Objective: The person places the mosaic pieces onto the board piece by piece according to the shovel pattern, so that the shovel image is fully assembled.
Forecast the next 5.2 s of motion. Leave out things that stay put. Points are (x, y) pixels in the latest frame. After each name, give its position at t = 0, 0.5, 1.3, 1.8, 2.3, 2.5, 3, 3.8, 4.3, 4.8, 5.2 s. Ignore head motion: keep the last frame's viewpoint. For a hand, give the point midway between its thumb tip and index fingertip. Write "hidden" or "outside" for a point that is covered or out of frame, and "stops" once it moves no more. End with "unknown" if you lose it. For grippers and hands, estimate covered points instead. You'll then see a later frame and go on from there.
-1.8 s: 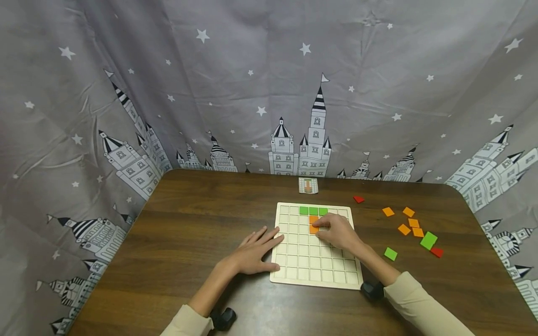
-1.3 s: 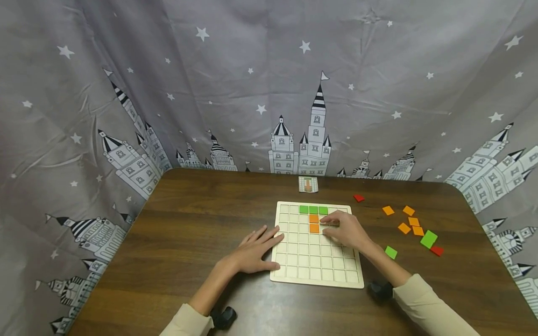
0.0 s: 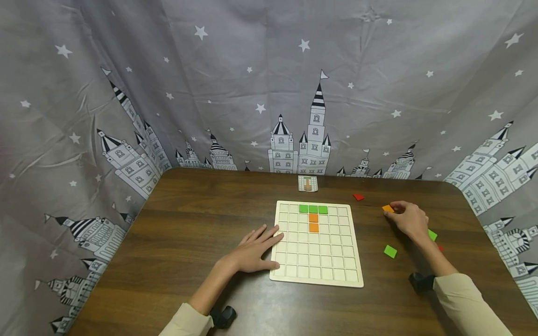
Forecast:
orange square tile: (388, 209) (386, 210) (347, 215) (324, 232) (317, 238) stops
right hand: (377, 207) (374, 208) (336, 215) (313, 231) (306, 236) (306, 237) (304, 237) (303, 236) (312, 233) (347, 221) (375, 217)

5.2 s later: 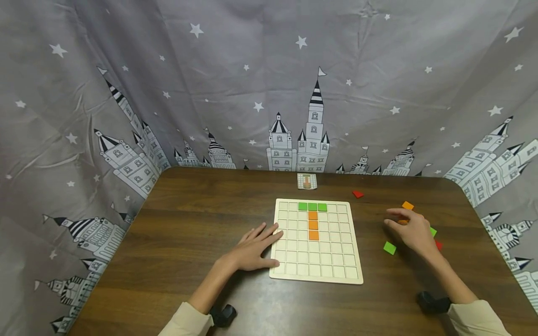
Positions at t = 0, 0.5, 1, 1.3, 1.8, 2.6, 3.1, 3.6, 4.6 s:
orange square tile: (403, 222) (403, 223) (403, 222) (398, 222) (368, 221) (327, 238) (317, 246) stops
right hand: (375, 215) (390, 220) (390, 221) (385, 220) (356, 220) (315, 237) (305, 245) (302, 245) (309, 240)

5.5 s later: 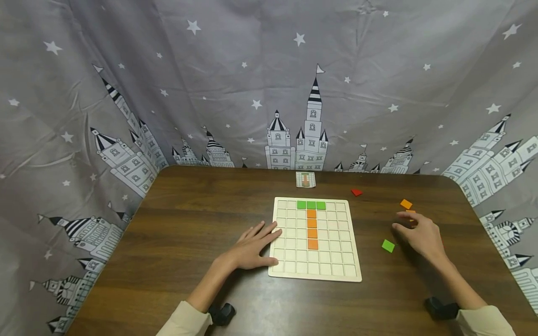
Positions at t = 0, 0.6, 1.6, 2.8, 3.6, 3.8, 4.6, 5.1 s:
orange square tile: (415, 224) (415, 225) (410, 225) (341, 238) (326, 245) stops
right hand: (383, 219) (401, 224) (400, 224) (331, 237) (317, 245) (316, 244) (314, 244) (322, 239)

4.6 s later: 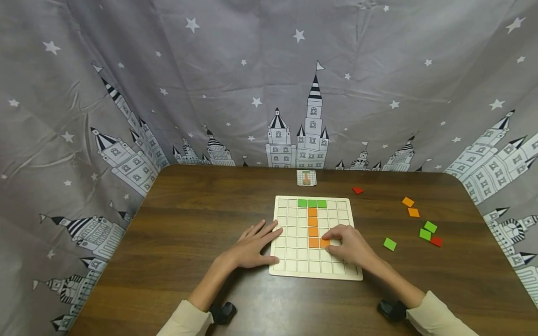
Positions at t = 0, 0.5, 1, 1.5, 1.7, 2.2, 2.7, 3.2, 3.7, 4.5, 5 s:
orange square tile: (414, 212) (414, 212) (414, 212) (414, 212) (413, 211) (413, 212) (412, 212) (401, 211) (361, 218) (313, 238) (308, 241)
right hand: (315, 242) (323, 238) (366, 215) (400, 208) (401, 208) (401, 210) (402, 211) (390, 209) (351, 217) (302, 237) (297, 240)

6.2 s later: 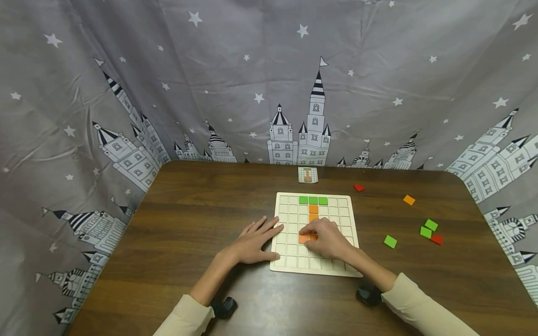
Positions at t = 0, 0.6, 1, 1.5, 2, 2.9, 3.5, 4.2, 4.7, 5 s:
orange square tile: (409, 200) (409, 200) (409, 200) (409, 200) (408, 200) (406, 200) (368, 210) (324, 240) (317, 248) (316, 250)
right hand: (293, 238) (307, 231) (341, 212) (380, 199) (393, 198) (394, 199) (355, 210) (311, 240) (304, 248) (303, 250)

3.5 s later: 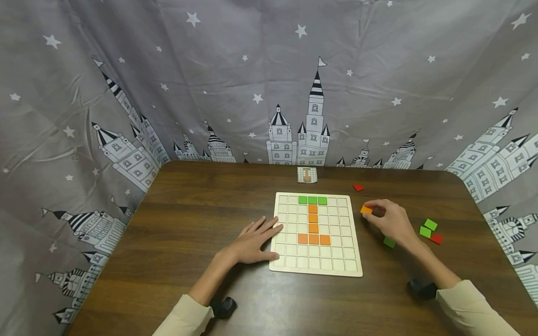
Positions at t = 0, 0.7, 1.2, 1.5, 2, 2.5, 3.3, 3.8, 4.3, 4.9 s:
orange square tile: (367, 210) (323, 240) (316, 248) stops
right hand: (354, 210) (310, 240) (303, 248) (302, 250) (301, 250) (302, 250) (306, 250) (332, 240) (372, 238) (378, 241)

